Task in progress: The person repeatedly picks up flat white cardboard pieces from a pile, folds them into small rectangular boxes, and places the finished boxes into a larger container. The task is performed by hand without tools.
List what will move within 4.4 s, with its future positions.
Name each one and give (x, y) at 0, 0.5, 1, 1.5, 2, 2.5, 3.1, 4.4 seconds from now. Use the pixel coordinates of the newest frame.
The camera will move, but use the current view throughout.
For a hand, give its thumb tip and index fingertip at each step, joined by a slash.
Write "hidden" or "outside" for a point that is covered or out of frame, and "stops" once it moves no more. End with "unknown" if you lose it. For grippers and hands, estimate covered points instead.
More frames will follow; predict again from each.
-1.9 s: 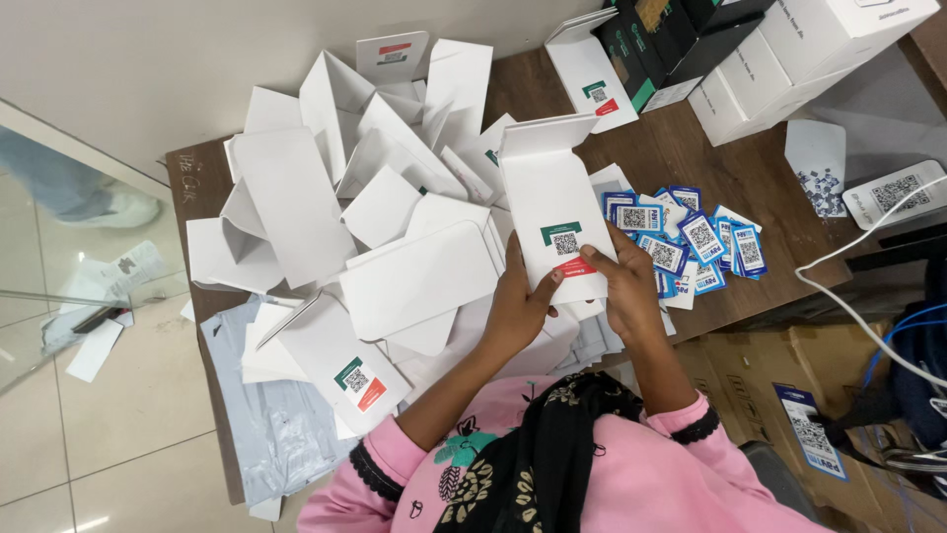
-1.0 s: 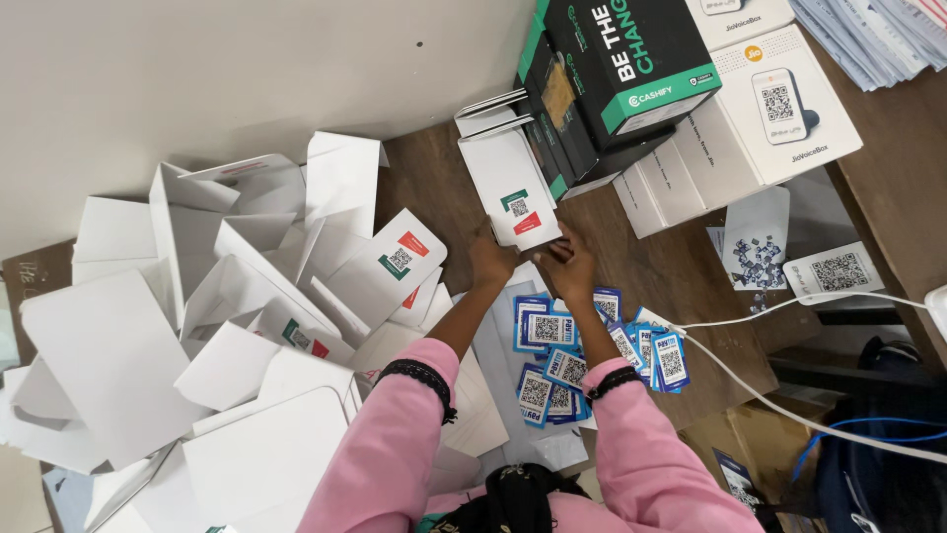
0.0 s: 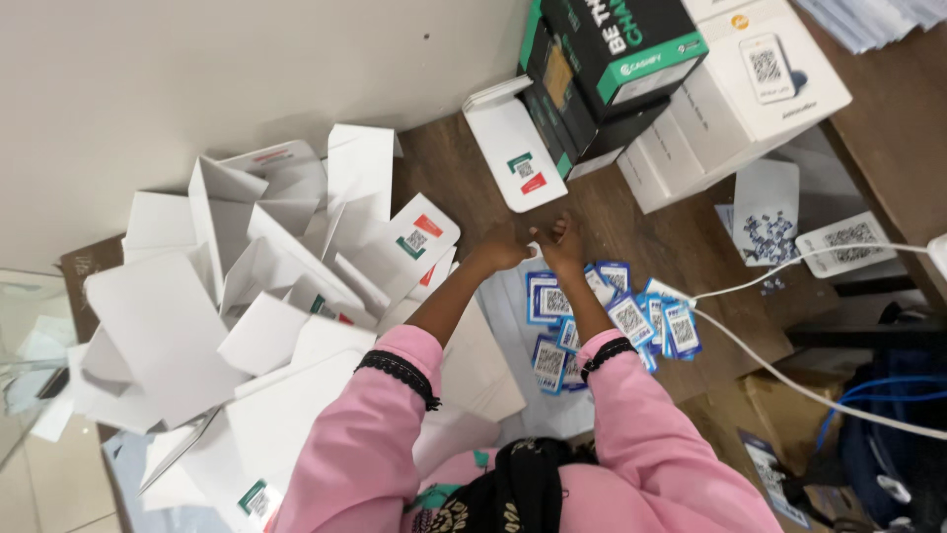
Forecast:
white folded QR stand: hidden (456, 414) (456, 414) (457, 408) (491, 358) (503, 331) (513, 312) (377, 369)
white folded QR stand: hidden hidden hidden hidden hidden (415, 471) (415, 471) (518, 311)
left hand: (534, 255)/(518, 231) (436, 331)/(440, 296) (305, 405)/(311, 374) (326, 409)/(334, 380) (332, 412)/(340, 381) (334, 422)/(342, 389) (347, 433)/(356, 395) (323, 419)/(314, 367)
right hand: (530, 226)/(561, 205) (485, 322)/(491, 302) (410, 391)/(416, 379) (432, 404)/(444, 384) (495, 348)/(500, 335) (525, 338)/(532, 327) (502, 366)/(508, 355) (497, 382)/(529, 322)

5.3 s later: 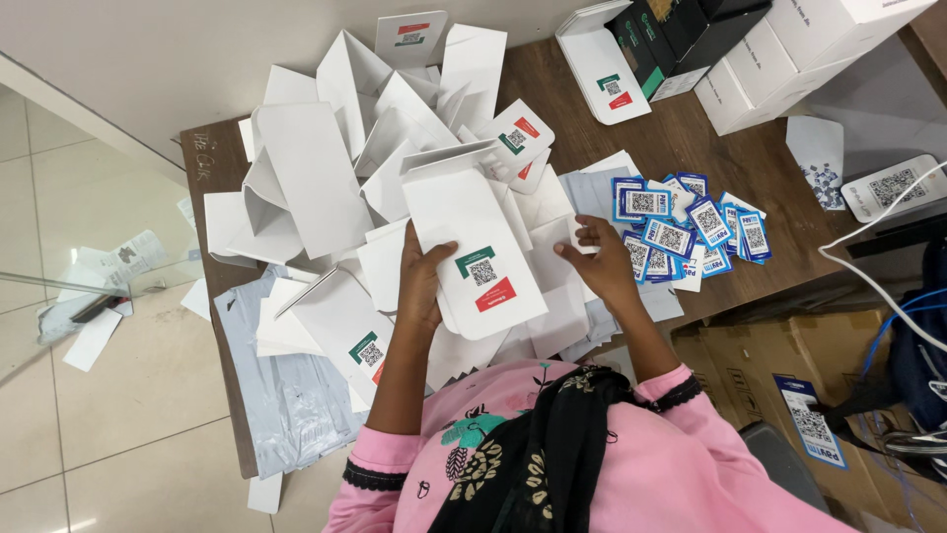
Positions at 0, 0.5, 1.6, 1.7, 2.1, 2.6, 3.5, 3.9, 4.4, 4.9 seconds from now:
white folded QR stand: (559, 274) (577, 251) (493, 250) (498, 241) (464, 233) (460, 232) hidden hidden hidden hidden
white folded QR stand: hidden hidden hidden hidden (555, 279) (592, 219) (483, 255) (510, 265) (579, 236) (611, 257)
left hand: (455, 247)/(432, 208) (444, 250)/(425, 209) (469, 237)/(438, 207) (505, 245)/(474, 212) (469, 242)/(446, 218) (458, 233)/(438, 213) (455, 227)/(440, 214) (497, 246)/(485, 223) (529, 257)/(519, 202) (564, 248)/(566, 228)
right hand: (558, 247)/(577, 220) (595, 247)/(601, 238) (571, 249)/(562, 217) (562, 253)/(553, 222) (552, 260)/(576, 229) (616, 232)/(620, 222) (516, 288)/(541, 251) (524, 258)/(555, 213) (589, 260)/(599, 240) (586, 249)/(586, 231)

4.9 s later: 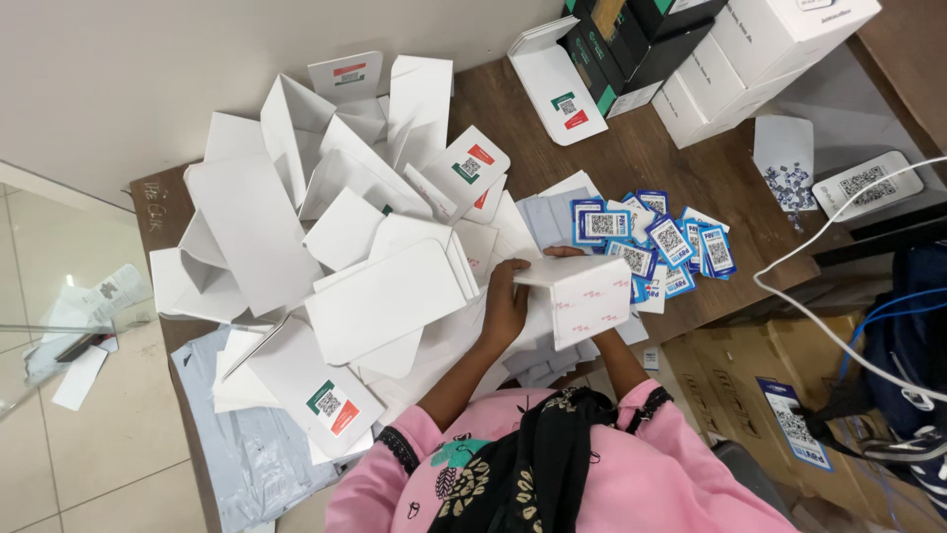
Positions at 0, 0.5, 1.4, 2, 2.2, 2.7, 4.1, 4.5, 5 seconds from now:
white folded QR stand: (574, 289) (566, 168) (549, 95) (557, 96) stops
white folded QR stand: (388, 301) (388, 301) (388, 301) (388, 301) (388, 301) (388, 301) (461, 313) (470, 299) (402, 242)
left hand: (524, 285)/(524, 265) (557, 202)/(546, 190) (561, 165)/(519, 117) (592, 171)/(563, 156) (623, 195)/(609, 176) (479, 269)/(479, 242) (443, 312)/(419, 268) (377, 274)/(389, 263) (315, 281)/(355, 237)
right hand: (553, 277)/(553, 258) (582, 190)/(589, 178) (577, 158)/(583, 116) (577, 178)/(596, 140) (578, 198)/(591, 175) (510, 243)/(517, 220) (478, 290)/(500, 253) (528, 249)/(523, 253) (499, 290)/(502, 290)

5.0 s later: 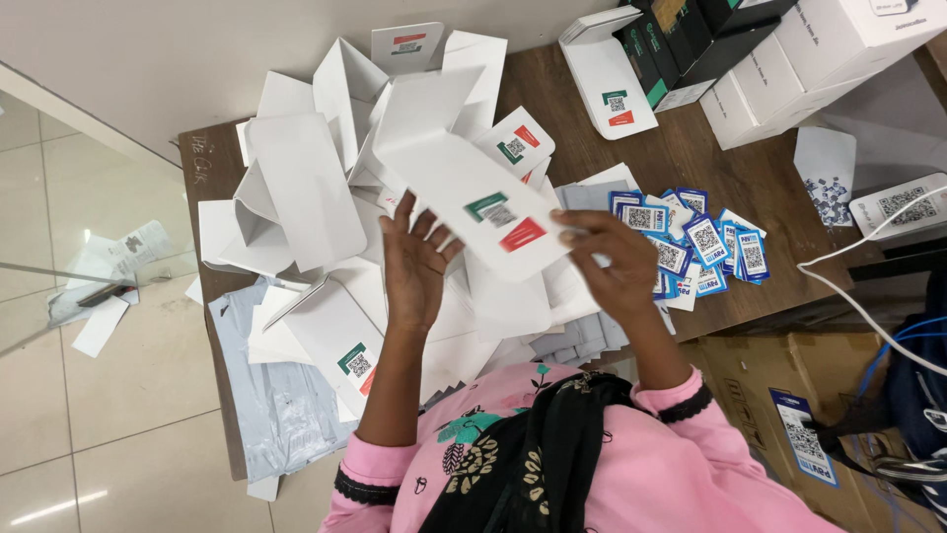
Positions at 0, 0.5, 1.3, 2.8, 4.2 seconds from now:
white folded QR stand: (473, 185) (443, 220) (427, 206) hidden hidden
white folded QR stand: (511, 296) (511, 296) (527, 192) (418, 203) (416, 207)
white folded QR stand: hidden hidden (512, 283) (512, 283) (602, 232)
left hand: (384, 215)/(420, 181) (445, 253)/(413, 210) (433, 240)/(398, 204) (427, 232)/(400, 200) (426, 236)/(400, 205)
right hand: (561, 238)/(565, 239) (535, 274)/(556, 248) (560, 271)/(559, 240) (539, 333)/(516, 243) (655, 230)/(604, 195)

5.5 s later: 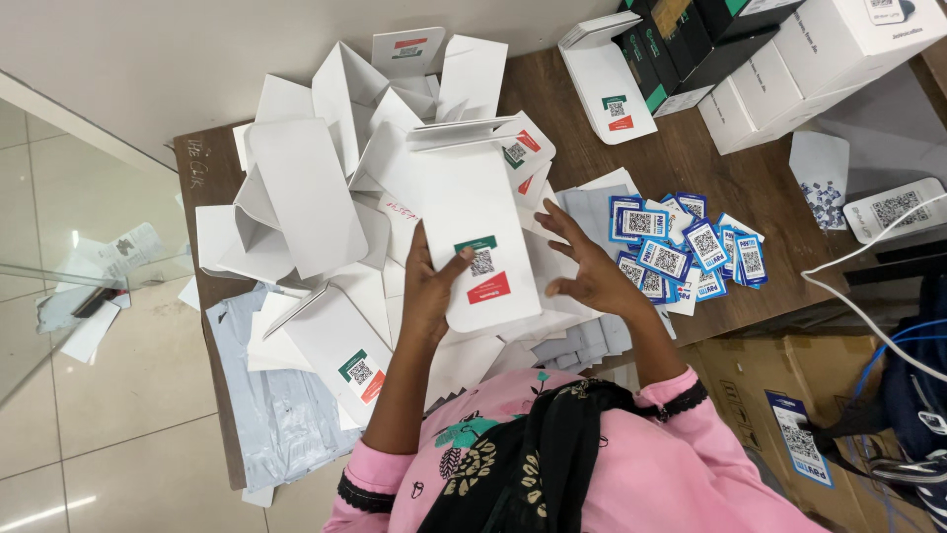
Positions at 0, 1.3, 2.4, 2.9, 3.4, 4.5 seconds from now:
white folded QR stand: hidden (519, 261) (599, 177) (619, 79) (607, 79) (605, 90)
white folded QR stand: hidden (451, 243) (451, 243) (451, 243) (451, 243) (488, 250)
left hand: (473, 253)/(447, 213) (508, 261)/(491, 232) (585, 224)/(560, 200) (617, 173)/(580, 112) (602, 165)/(564, 113) (454, 232)/(454, 215)
right hand: (539, 302)/(553, 201) (529, 231)/(562, 212) (618, 231)/(614, 209) (617, 164)/(646, 125) (616, 158)/(636, 128) (489, 275)/(503, 211)

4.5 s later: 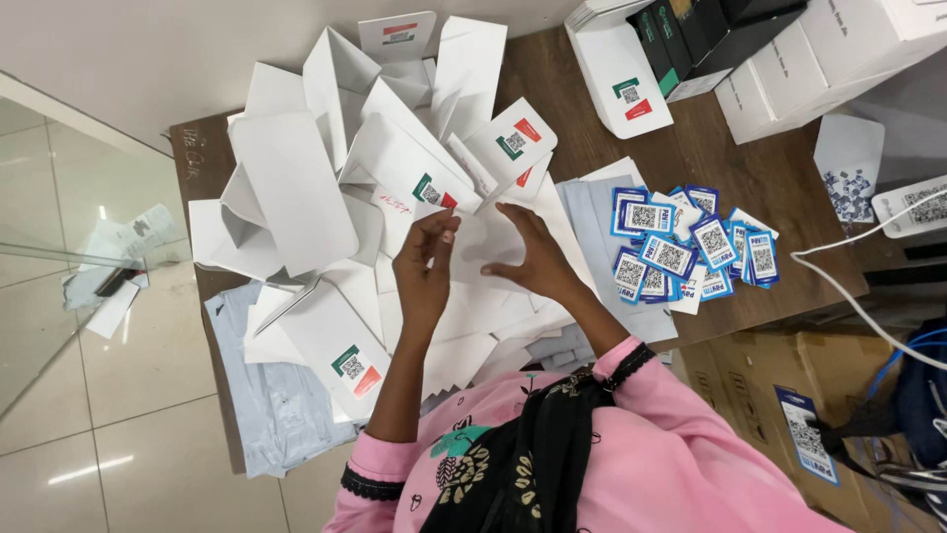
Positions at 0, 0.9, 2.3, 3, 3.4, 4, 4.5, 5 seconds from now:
white folded QR stand: (485, 249) (469, 287) (426, 259) hidden hidden hidden hidden hidden
white folded QR stand: (410, 160) (410, 160) (489, 253) (439, 260) (437, 259) (423, 250) hidden hidden
white folded QR stand: hidden hidden (386, 157) (386, 157) (402, 151) (461, 280) (424, 257) (437, 253)
left hand: (447, 233)/(448, 215) (460, 288)/(446, 264) (418, 262)/(407, 241) (425, 269)/(414, 246) (420, 269)/(411, 245) (417, 260)/(416, 241) (435, 268)/(428, 244) (426, 265)/(427, 247)
right hand: (487, 274)/(502, 208) (489, 283)/(482, 280) (538, 291)/(536, 291) (468, 228)/(485, 188) (453, 187)/(466, 202) (480, 355)/(450, 336) (447, 335)/(428, 312) (476, 299)/(485, 278)

